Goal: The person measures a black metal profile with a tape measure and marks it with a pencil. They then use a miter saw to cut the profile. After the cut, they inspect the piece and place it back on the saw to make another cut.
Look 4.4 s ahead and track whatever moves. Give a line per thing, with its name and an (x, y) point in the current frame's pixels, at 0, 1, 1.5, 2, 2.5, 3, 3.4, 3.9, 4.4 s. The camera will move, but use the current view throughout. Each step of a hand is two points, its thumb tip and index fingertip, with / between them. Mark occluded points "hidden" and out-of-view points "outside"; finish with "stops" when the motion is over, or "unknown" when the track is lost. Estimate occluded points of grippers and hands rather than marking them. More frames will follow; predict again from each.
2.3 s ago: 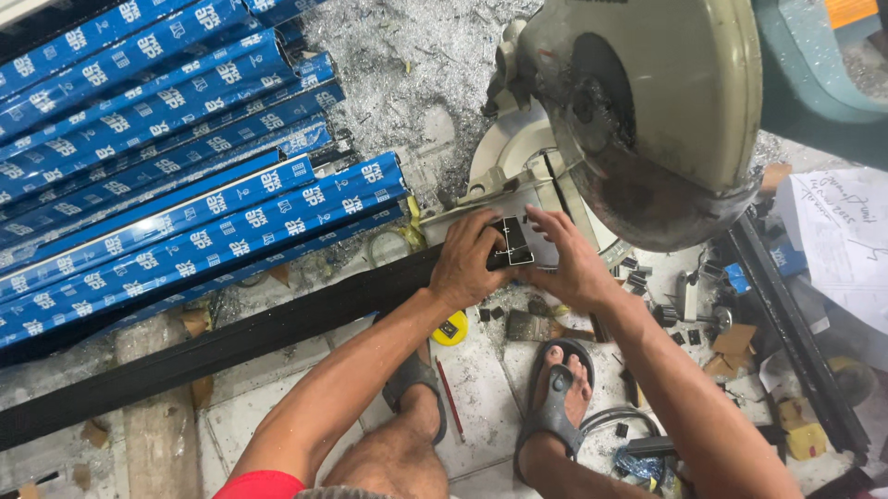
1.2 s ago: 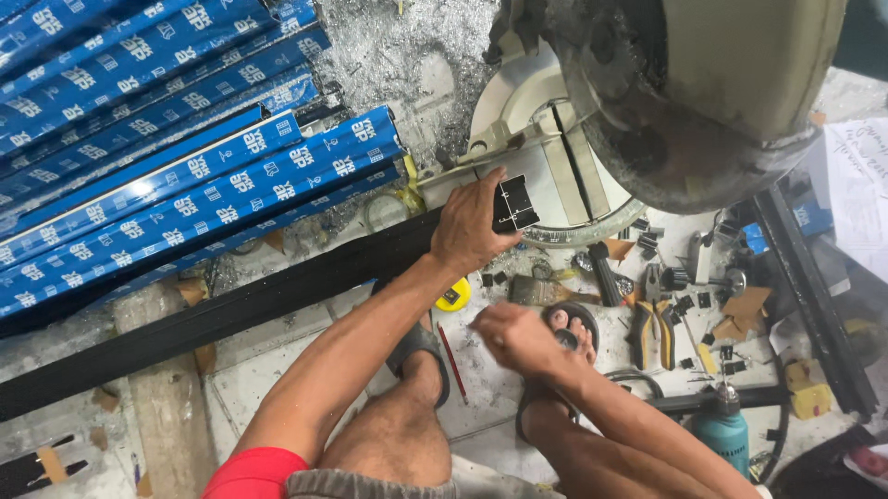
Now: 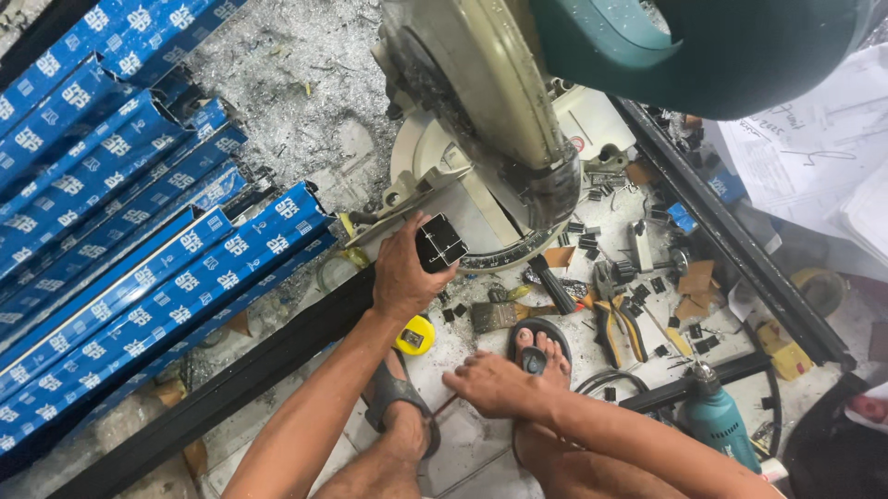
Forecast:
long black metal profile: (257, 371) (221, 387) (207, 396) (210, 396) (210, 395) (214, 395) (230, 381) (233, 358) (231, 362)
small black profile offcut: (440, 244) (449, 241) (447, 230) (448, 228) (446, 235) (452, 310) (457, 371) stops
red pencil: (447, 403) (488, 312) (452, 295) (455, 292) (465, 295) (500, 366) (429, 415) stops
Makita miter saw: (486, 111) (486, 111) (486, 111) (486, 111) (486, 111) (486, 111) (486, 111) (474, 96) (492, 127)
left hand: (460, 263)/(422, 211) (457, 270)/(426, 210) (437, 255)/(421, 212) (437, 256)/(420, 212) (446, 265)/(419, 210) (364, 332)/(325, 281) (393, 303)/(346, 249) (400, 282)/(350, 235) (399, 281)/(349, 237)
right hand: (456, 391)/(461, 389) (455, 292)/(454, 280) (427, 266)/(421, 263) (429, 263)/(425, 259) (434, 268)/(428, 266) (476, 341)/(476, 345) (497, 365)/(441, 364) outside (615, 126)/outside

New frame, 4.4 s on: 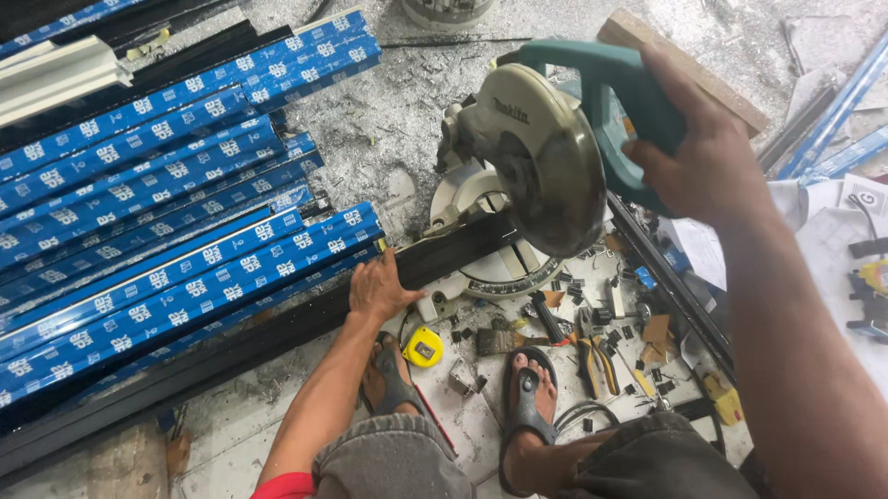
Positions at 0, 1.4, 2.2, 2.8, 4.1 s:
Makita miter saw: (548, 164) (546, 192) stops
left hand: (427, 293)/(392, 252) (430, 293)/(389, 255) (432, 293)/(389, 255) (430, 293)/(392, 261) (413, 301)/(379, 269)
right hand: (633, 152)/(650, 46) (624, 233)/(657, 176) (624, 235)/(656, 178) (625, 246)/(656, 188) (624, 243)/(654, 185)

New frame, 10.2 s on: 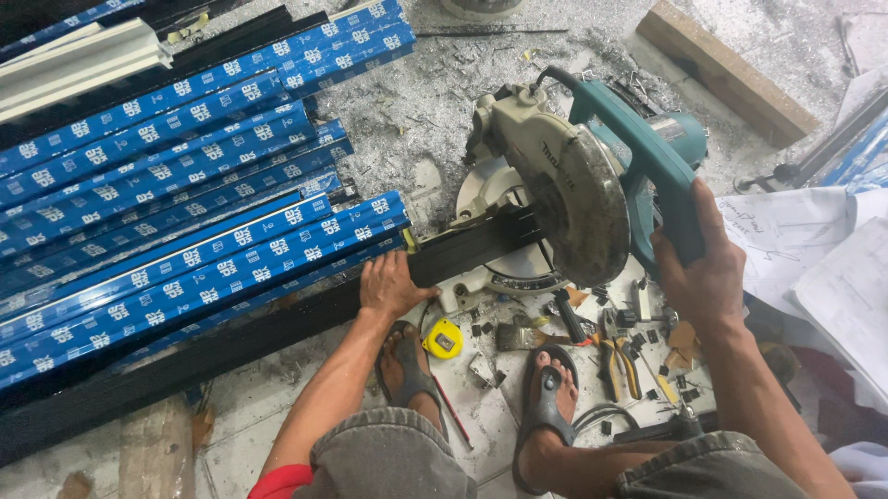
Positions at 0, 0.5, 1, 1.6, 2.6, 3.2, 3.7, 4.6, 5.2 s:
left hand: (440, 291)/(400, 252) (440, 291)/(400, 250) (444, 290)/(404, 251) (447, 289)/(408, 248) (449, 288)/(412, 246) (452, 287)/(414, 243) (453, 285)/(415, 242) (433, 294)/(395, 255) (412, 300)/(399, 252)

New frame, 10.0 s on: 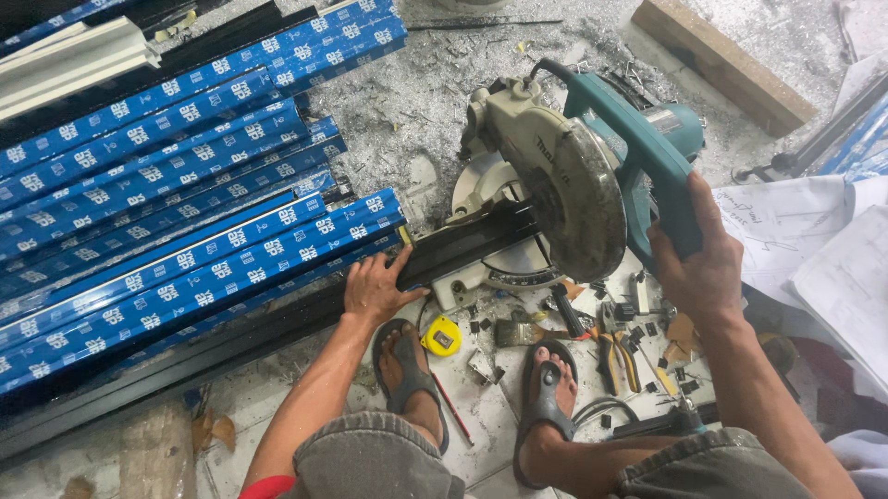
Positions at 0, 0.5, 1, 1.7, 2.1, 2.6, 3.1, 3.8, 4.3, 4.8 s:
left hand: (425, 292)/(409, 245) (429, 291)/(412, 244) (432, 292)/(403, 242) (437, 290)/(401, 240) (439, 288)/(403, 239) (440, 287)/(404, 237) (446, 286)/(406, 236) stops

